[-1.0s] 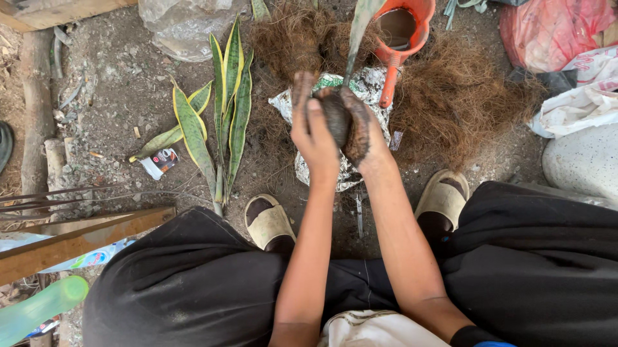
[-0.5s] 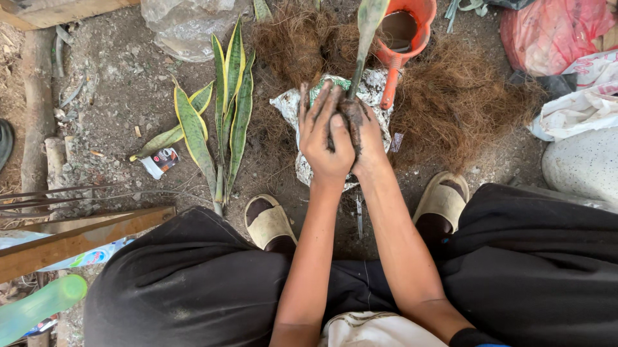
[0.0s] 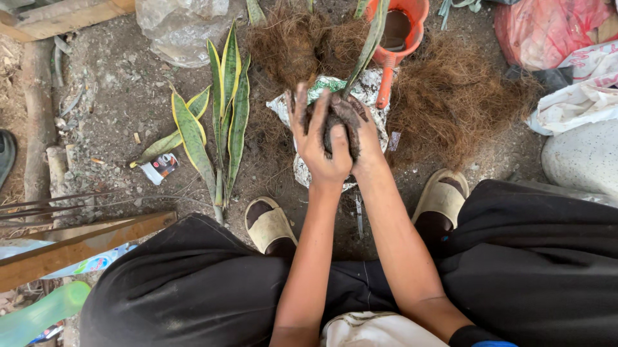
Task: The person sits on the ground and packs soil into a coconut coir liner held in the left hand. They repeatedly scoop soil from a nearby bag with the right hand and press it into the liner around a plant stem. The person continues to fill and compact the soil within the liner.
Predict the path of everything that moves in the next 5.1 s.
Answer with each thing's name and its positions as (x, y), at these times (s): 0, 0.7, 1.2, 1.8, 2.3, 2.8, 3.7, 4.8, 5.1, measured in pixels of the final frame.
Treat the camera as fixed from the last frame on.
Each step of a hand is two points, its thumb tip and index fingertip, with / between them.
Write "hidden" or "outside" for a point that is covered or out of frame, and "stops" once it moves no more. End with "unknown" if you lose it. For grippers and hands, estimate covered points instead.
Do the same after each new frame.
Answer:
soil ball with snake plant: (337, 129) (335, 127) (348, 122) (336, 122) (300, 129) (307, 131) (316, 135) (324, 129) (323, 128)
left hand: (332, 125)/(307, 89) (335, 119)/(319, 91) (342, 126)/(321, 89) (316, 96)/(316, 80) (257, 99)/(275, 80) (263, 102)/(282, 84) (273, 106)/(295, 90) (285, 96)/(308, 82) (283, 97)/(306, 85)
right hand: (340, 98)/(329, 100) (344, 98)/(334, 100) (352, 92)/(343, 95) (332, 104)/(331, 101) (345, 135)/(347, 119) (332, 137)/(359, 105) (347, 125)/(359, 113) (350, 126)/(359, 116) (351, 121)/(361, 115)

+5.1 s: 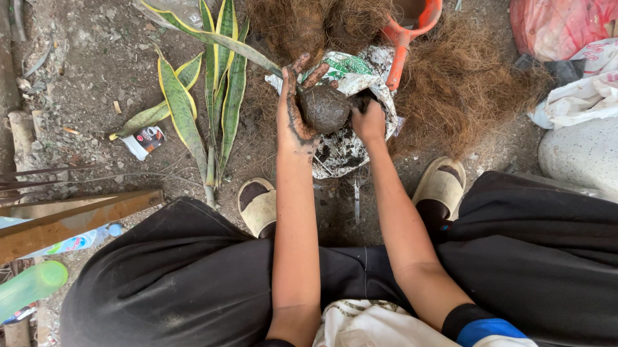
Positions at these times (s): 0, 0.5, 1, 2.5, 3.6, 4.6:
right hand: (351, 103)/(361, 97) (352, 100)/(350, 99) (355, 108)/(358, 95) (349, 122)/(355, 105) (351, 118)/(357, 95) (348, 108)/(345, 102)

